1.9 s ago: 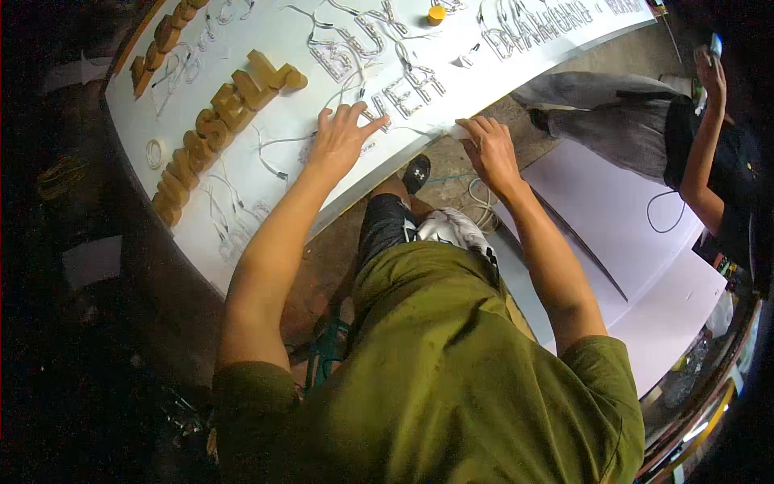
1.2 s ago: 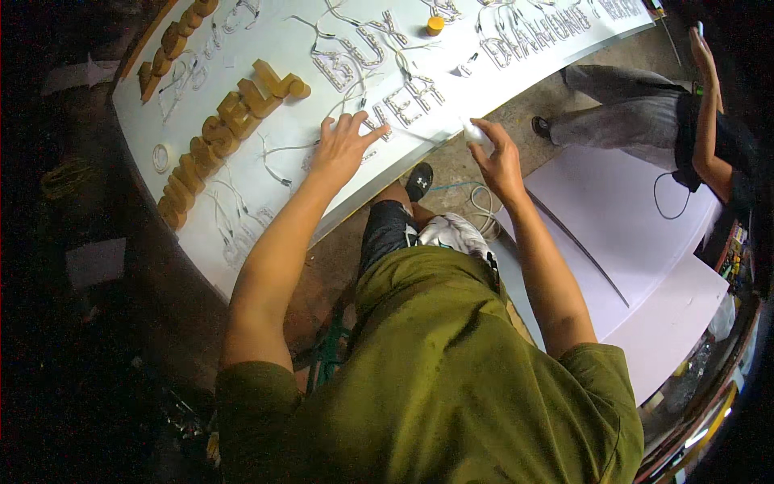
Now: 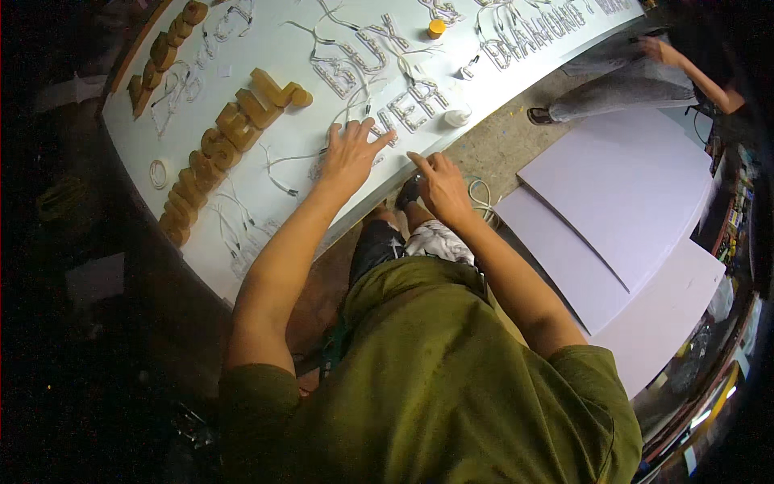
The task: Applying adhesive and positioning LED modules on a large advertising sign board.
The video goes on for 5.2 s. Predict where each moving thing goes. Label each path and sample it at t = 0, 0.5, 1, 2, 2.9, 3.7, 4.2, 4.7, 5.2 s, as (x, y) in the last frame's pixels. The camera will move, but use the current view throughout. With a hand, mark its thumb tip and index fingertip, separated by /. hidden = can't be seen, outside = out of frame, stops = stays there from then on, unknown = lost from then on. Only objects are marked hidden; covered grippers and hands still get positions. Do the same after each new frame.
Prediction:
left hand: (361, 151)/(391, 133) (367, 152)/(394, 132) (350, 161)/(350, 138) (359, 176)/(355, 152) (361, 181)/(361, 154) stops
right hand: (425, 180)/(415, 153) (420, 169)/(404, 146) (422, 170)/(406, 145) (416, 176)/(409, 149) (392, 192)/(394, 160) stops

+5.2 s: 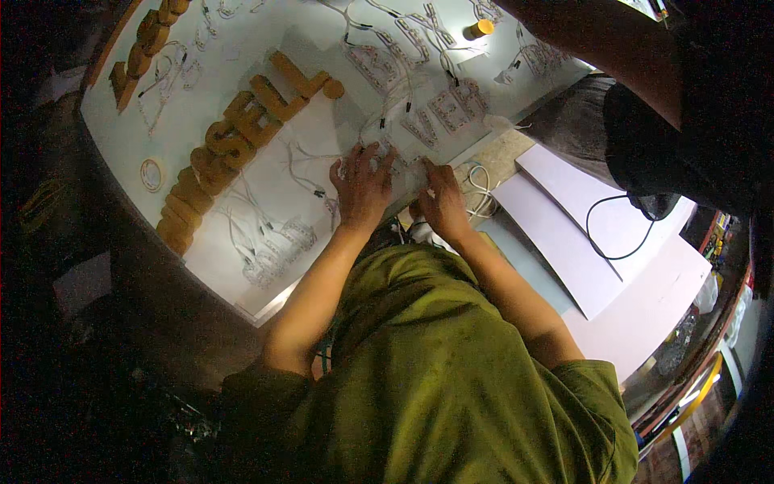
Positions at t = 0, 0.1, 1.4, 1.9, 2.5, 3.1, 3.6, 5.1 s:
right hand: (425, 193)/(426, 158) (424, 193)/(425, 158) (423, 193)/(426, 157) (423, 193)/(425, 158) (425, 192)/(426, 157) (425, 192)/(426, 158) (425, 192)/(427, 157) (413, 205)/(416, 161)

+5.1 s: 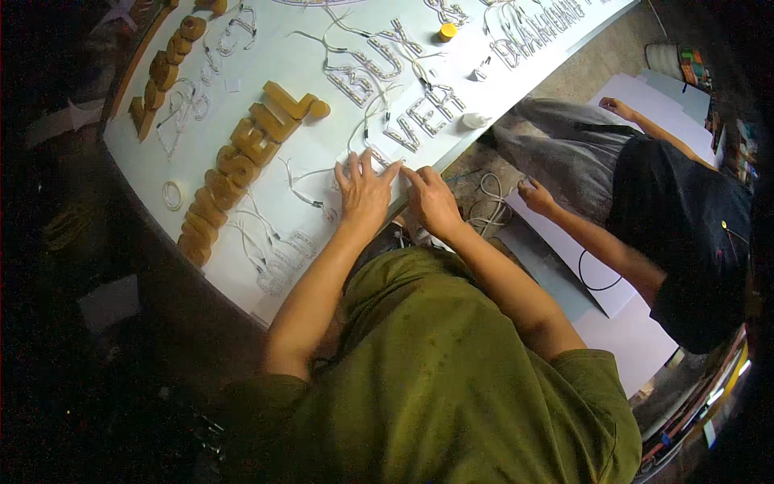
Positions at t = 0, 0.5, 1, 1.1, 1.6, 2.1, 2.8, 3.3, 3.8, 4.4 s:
small white glue bottle: (474, 121) (474, 121) (472, 127) (468, 142) (466, 167) (456, 166) (453, 165) (455, 164) (460, 162) (466, 158)
right hand: (410, 211)/(407, 167) (472, 136)/(488, 121) (469, 134)/(469, 113) (469, 150)/(464, 128) (474, 172)/(463, 154) (463, 170)/(451, 152) (462, 170)/(451, 152) (463, 168)/(453, 152) (466, 166)/(458, 149) (470, 163)/(464, 146)

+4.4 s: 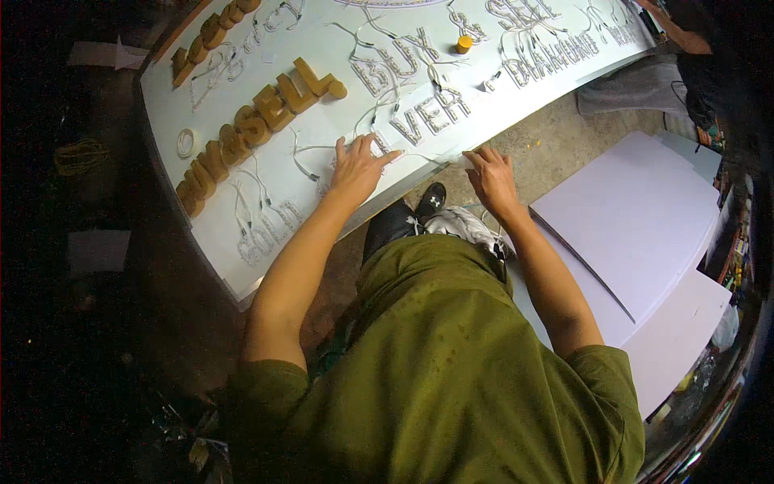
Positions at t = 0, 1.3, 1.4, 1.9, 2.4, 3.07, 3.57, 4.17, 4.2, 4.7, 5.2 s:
small white glue bottle: (464, 161) (447, 143) stops
left hand: (376, 167)/(397, 153) (384, 169)/(402, 156) (383, 170)/(402, 157) (384, 171)/(403, 157) (381, 169)/(396, 150) (347, 188)/(345, 167) (360, 189)/(369, 166) (369, 189)/(373, 165) (369, 189)/(372, 165) (368, 190)/(373, 160) (366, 189)/(374, 157)
right hand: (469, 172)/(466, 154) (450, 154)/(463, 143) (451, 166)/(462, 156) (419, 194)/(407, 163) (418, 192)/(407, 164) (405, 193)/(402, 163) (414, 190)/(405, 165) (394, 187)/(403, 174) (392, 186)/(403, 175) (386, 181)/(396, 175) (386, 180)/(396, 173)

